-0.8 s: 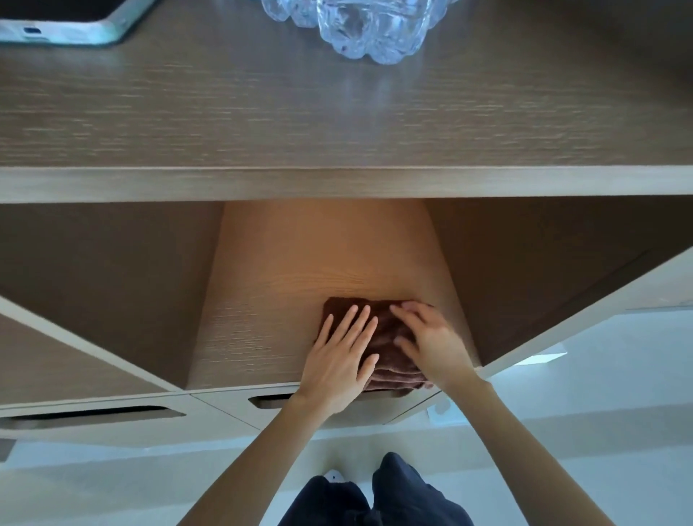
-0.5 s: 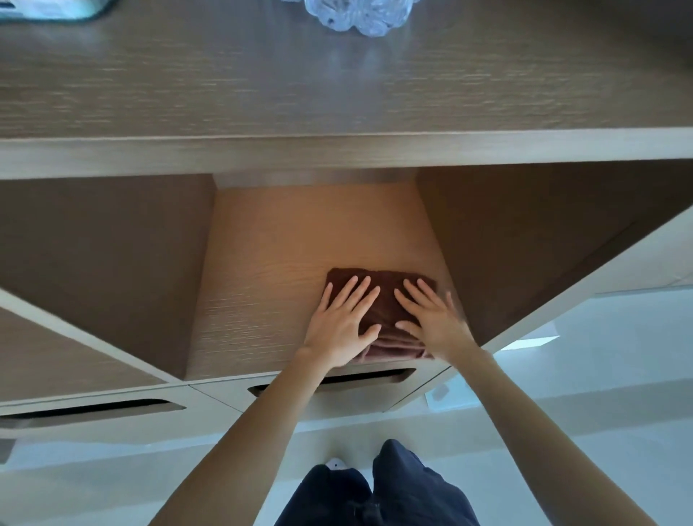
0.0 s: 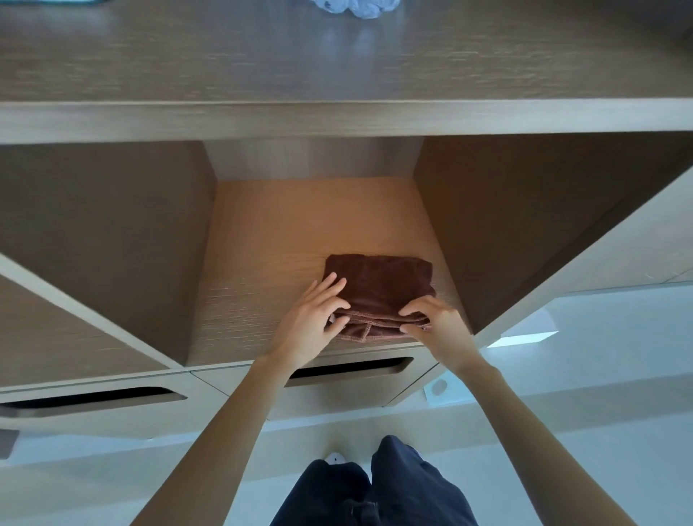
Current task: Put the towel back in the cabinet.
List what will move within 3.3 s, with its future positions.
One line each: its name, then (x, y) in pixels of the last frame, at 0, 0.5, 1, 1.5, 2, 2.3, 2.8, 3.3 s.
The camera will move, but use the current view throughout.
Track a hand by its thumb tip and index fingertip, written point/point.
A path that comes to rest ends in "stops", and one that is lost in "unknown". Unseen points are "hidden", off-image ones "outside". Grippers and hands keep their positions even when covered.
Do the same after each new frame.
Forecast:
folded brown towel: (379, 296) (378, 295) (381, 300) (384, 300) (381, 298) (383, 278) (387, 215) (385, 195)
left hand: (347, 316)/(347, 307) (329, 307)/(326, 304) (336, 326)/(337, 317) (370, 291)/(360, 255) (369, 344)/(364, 312) (369, 326)/(368, 292) (378, 246)/(374, 225) (383, 228)/(375, 203)
right hand: (405, 327)/(401, 314) (418, 318)/(414, 312) (415, 331)/(417, 321) (394, 309)/(413, 272) (389, 344)/(393, 318) (396, 315)/(398, 304) (394, 244)/(398, 223) (390, 222)/(395, 205)

